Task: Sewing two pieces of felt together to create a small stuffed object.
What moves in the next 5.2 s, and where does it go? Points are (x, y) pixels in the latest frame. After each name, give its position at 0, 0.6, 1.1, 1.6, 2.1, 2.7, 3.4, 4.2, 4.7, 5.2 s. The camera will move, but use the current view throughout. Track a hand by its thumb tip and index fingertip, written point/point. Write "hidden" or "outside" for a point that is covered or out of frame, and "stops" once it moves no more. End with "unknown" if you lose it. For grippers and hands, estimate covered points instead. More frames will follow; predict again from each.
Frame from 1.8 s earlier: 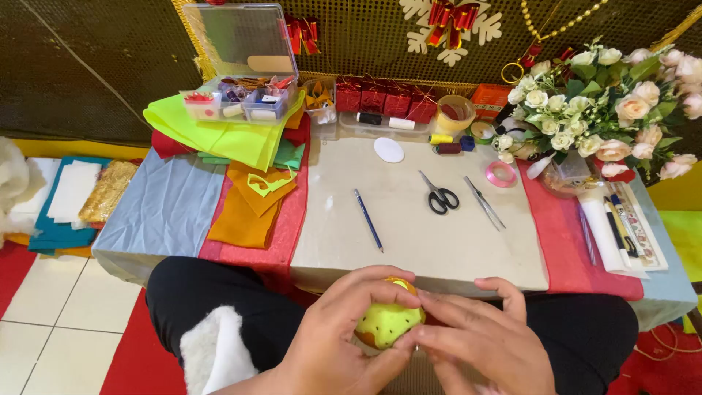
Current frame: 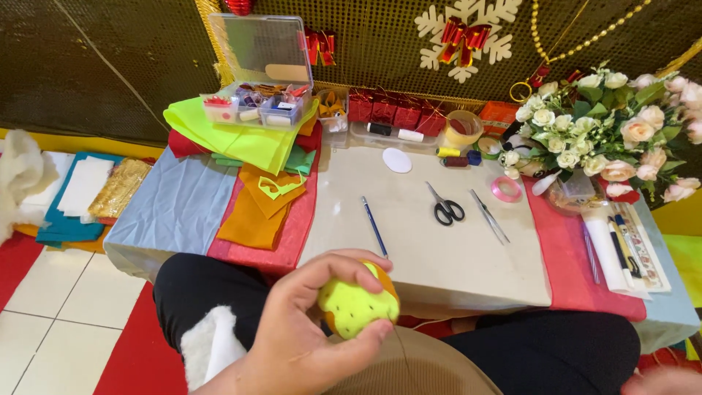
orange and neon yellow stuffed felt toy: (359, 302) (409, 360) (409, 361) (406, 357) (396, 331) (396, 334) (398, 340) (399, 345) (405, 349) (407, 351)
sewing needle with dark thread: hidden (470, 364) (461, 353) (452, 343) (443, 333) (435, 351) (436, 367) (439, 376) hidden hidden
left hand: (383, 333)/(373, 292) outside/(431, 354) outside/(429, 355) (426, 393)/(426, 351) (425, 364)/(393, 301) (426, 364)/(396, 309) (424, 362)/(392, 309) (426, 369)/(391, 312) (429, 372)/(411, 324) (431, 373)/(414, 321)

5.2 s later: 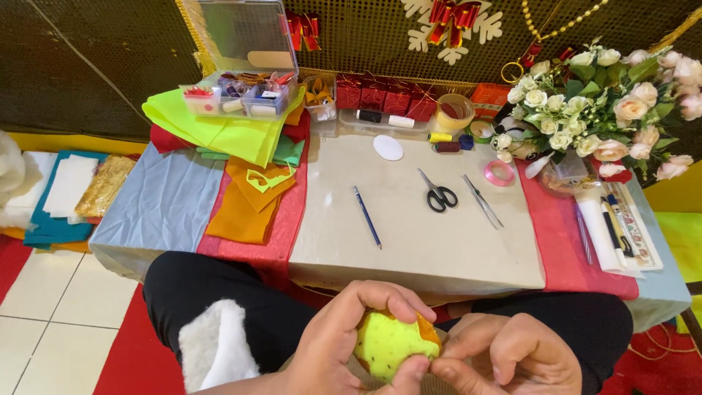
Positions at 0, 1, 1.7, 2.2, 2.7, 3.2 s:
left hand: (421, 366)/(403, 314) (405, 346)/(404, 311) (404, 343)/(407, 309) (405, 345)/(397, 300) (423, 352)/(395, 278) (425, 353)/(399, 270)
right hand: (447, 368)/(497, 371) (447, 362)/(498, 368) (441, 363)/(493, 358) (445, 377)/(473, 337) (458, 354)/(451, 319) (436, 329)/(440, 323)

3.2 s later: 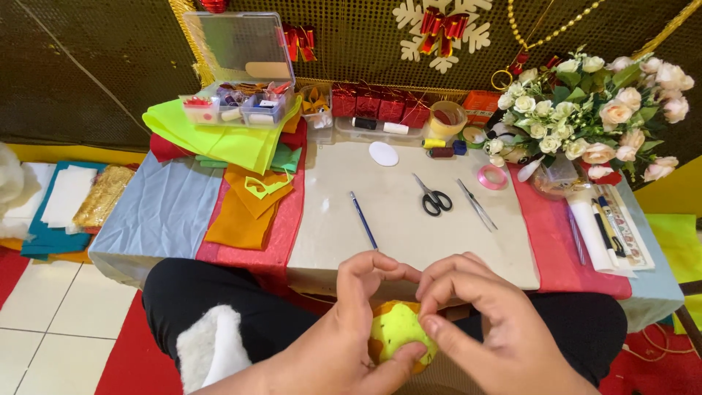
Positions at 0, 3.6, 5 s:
orange and neon yellow stuffed felt toy: (400, 335) (384, 297) (395, 332)
left hand: (418, 348)/(392, 268) (388, 306)/(395, 266) (411, 367)/(409, 307)
right hand: (428, 324)/(432, 318) (698, 307)/(693, 302) (450, 349)/(444, 335)

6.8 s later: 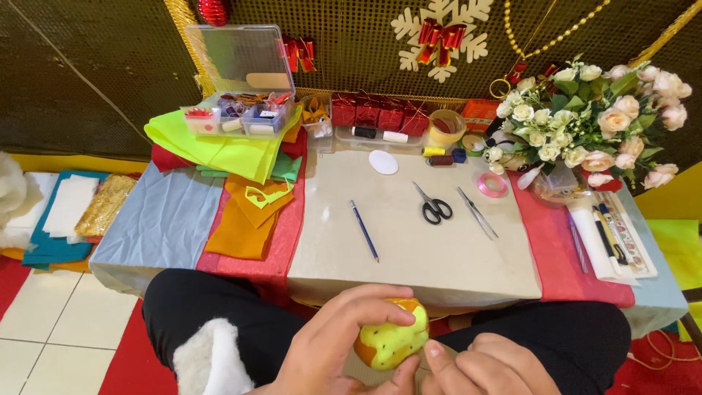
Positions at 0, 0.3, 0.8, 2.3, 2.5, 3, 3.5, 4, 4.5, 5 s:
orange and neon yellow stuffed felt toy: (392, 335) (403, 325) (407, 320) (419, 320) (420, 319) (421, 322) (423, 319) (424, 313) (418, 319) (432, 341)
sewing needle with dark thread: (425, 342) (424, 335) (420, 333) (424, 335) (425, 333) (422, 332) (420, 327) hidden hidden hidden
left hand: (412, 364)/(401, 315) (400, 350)/(390, 325) (403, 346)/(378, 311) (395, 330)/(386, 315) (397, 331)/(386, 317) (396, 326)/(387, 318) (398, 321)/(390, 316) (399, 319)/(391, 314) (397, 323)/(388, 317) (417, 342)/(411, 334)
right hand: (437, 343)/(436, 343) (430, 346)/(439, 336) (431, 337)/(437, 338) (434, 349)/(439, 340) (432, 349)/(439, 340) (431, 338)/(439, 335) (432, 331)/(438, 331) (430, 328)/(440, 325) (442, 353)/(459, 333) (452, 350)/(437, 304)

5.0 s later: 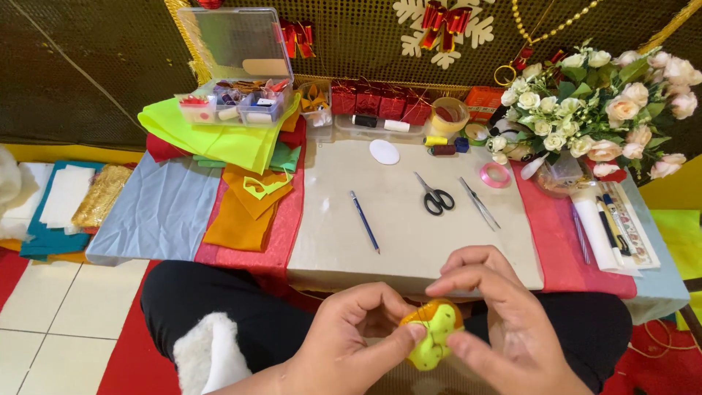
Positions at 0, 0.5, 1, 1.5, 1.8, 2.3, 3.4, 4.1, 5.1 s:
orange and neon yellow stuffed felt toy: (432, 332) (437, 359) (437, 361) (432, 335) (433, 359) (434, 329) (483, 282) (437, 326) (437, 344)
sewing needle with dark thread: hidden (422, 312) hidden hidden hidden hidden (544, 342) hidden hidden
left hand: (416, 334)/(410, 326) (423, 346)/(419, 339) (424, 350)/(423, 343) (413, 325)/(419, 309) (417, 339)/(407, 345) (411, 322)/(412, 320) (386, 291)/(391, 289) (419, 317)/(431, 298) (424, 336)/(431, 317)
right hand: (452, 342)/(437, 296) (436, 316)/(435, 322) (598, 222)/(578, 227) (444, 344)/(440, 265) (438, 352)/(437, 267) (446, 318)/(483, 259) (508, 288)/(584, 288) (679, 254)/(685, 219) unknown

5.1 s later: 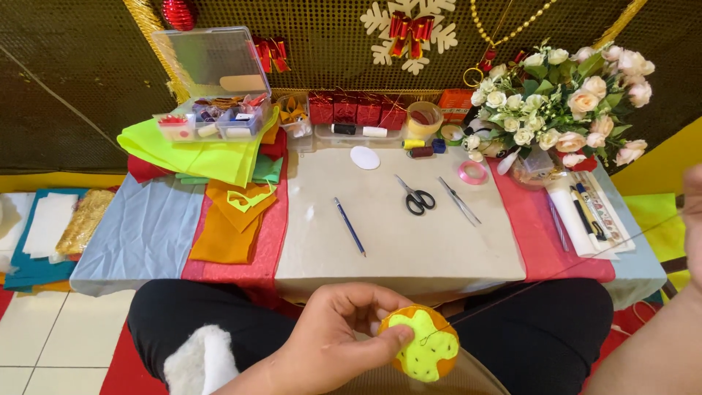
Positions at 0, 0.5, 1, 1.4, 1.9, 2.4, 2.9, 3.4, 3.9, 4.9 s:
orange and neon yellow stuffed felt toy: (420, 342) (419, 343) (412, 327) (407, 335) (394, 296) (358, 274) (396, 310) (398, 316) (398, 319) (402, 329)
left hand: (407, 335)/(413, 316) (407, 336)/(412, 317) (398, 321)/(417, 292) (402, 340)/(408, 298) (389, 315)/(370, 283) (356, 285)/(342, 256) (395, 326)/(383, 282) (398, 336)/(382, 292) (403, 339)/(386, 300) (403, 346)/(396, 310)

